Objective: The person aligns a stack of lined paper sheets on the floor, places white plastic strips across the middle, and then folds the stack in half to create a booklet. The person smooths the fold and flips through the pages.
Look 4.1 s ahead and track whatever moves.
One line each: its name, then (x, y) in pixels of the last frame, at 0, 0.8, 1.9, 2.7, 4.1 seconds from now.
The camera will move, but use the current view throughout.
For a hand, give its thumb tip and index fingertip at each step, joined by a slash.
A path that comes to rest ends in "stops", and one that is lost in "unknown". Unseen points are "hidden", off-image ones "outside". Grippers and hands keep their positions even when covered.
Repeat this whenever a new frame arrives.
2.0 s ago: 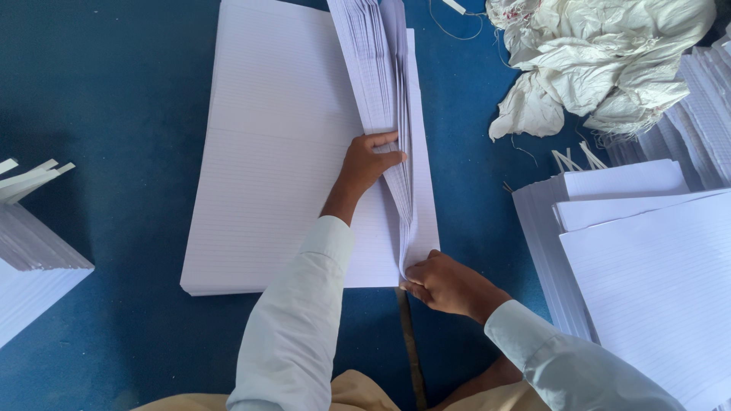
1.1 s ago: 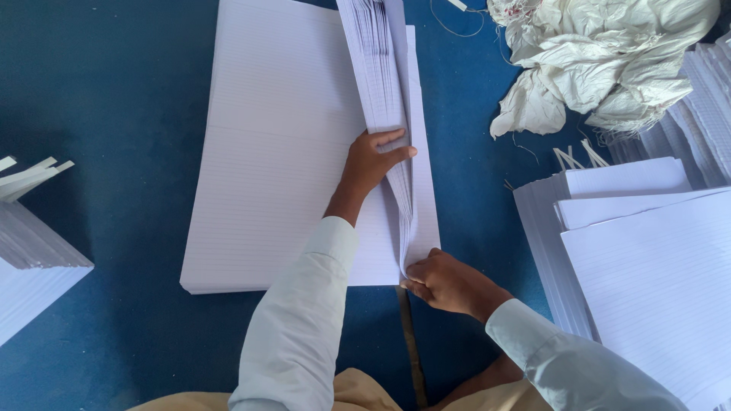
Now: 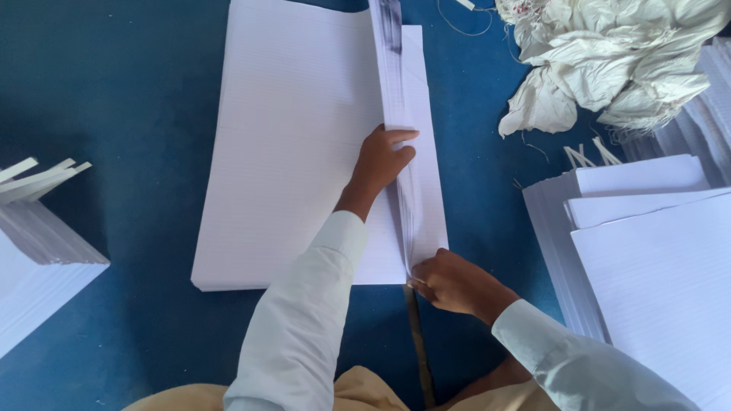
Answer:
left hand: (412, 150)/(414, 128) (315, 129)/(315, 95) (410, 187)/(421, 173) (416, 179)/(420, 159) (382, 123)/(387, 132)
right hand: (412, 288)/(423, 289) (347, 253)/(362, 211) (390, 251)/(398, 234) (441, 258)/(448, 256) (390, 265)/(408, 287)

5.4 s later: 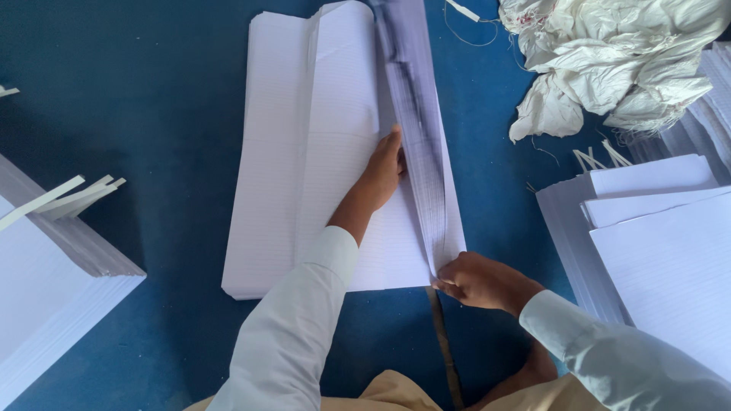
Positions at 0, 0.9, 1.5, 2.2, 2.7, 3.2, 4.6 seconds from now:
left hand: (398, 128)/(405, 135) (423, 149)/(397, 137) (418, 151)/(399, 137) (423, 149)/(416, 146) (423, 153)/(414, 142) (409, 160)/(393, 108) (411, 157)/(418, 137)

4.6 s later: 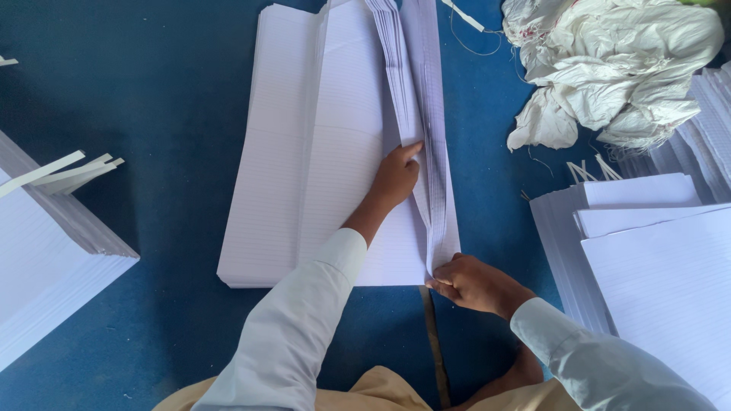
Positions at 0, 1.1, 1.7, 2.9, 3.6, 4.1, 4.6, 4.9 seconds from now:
left hand: (415, 159)/(422, 140) (426, 162)/(420, 143) (431, 157)/(420, 143) (433, 160)/(421, 143) (417, 166)/(419, 126) (435, 163)/(422, 143) (428, 163)/(421, 135) (419, 167)/(425, 149)

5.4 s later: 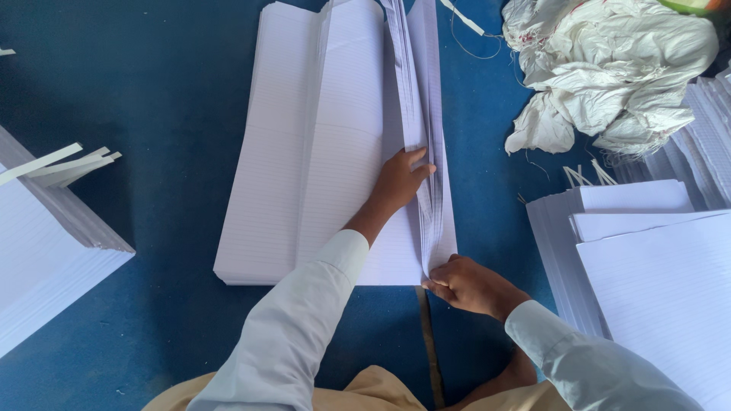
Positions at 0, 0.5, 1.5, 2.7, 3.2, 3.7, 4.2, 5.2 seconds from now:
left hand: (434, 167)/(423, 147) (428, 166)/(423, 147) (433, 166)/(424, 145) (433, 159)/(426, 147) (436, 168)/(426, 147) (425, 167)/(420, 125) (441, 168)/(427, 148) (423, 170)/(422, 127)

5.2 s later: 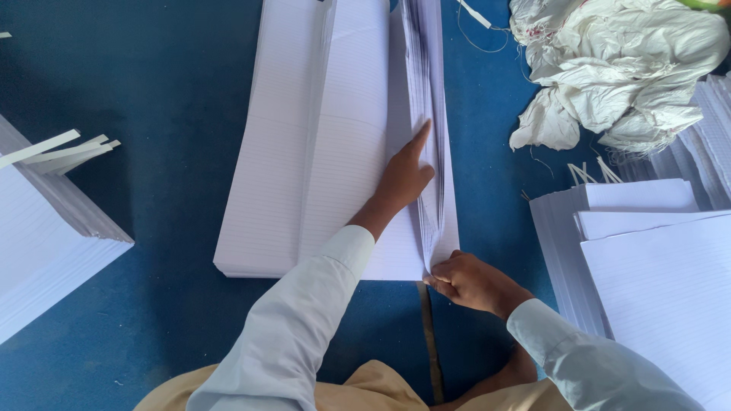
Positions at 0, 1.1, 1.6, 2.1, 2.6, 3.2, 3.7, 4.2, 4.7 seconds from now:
left hand: (427, 167)/(427, 124) (438, 167)/(431, 144) (438, 167)/(432, 143) (430, 166)/(435, 136) (444, 166)/(434, 145) (440, 166)/(432, 145) (440, 168)/(433, 145) (431, 170)/(432, 129) (434, 167)/(433, 151)

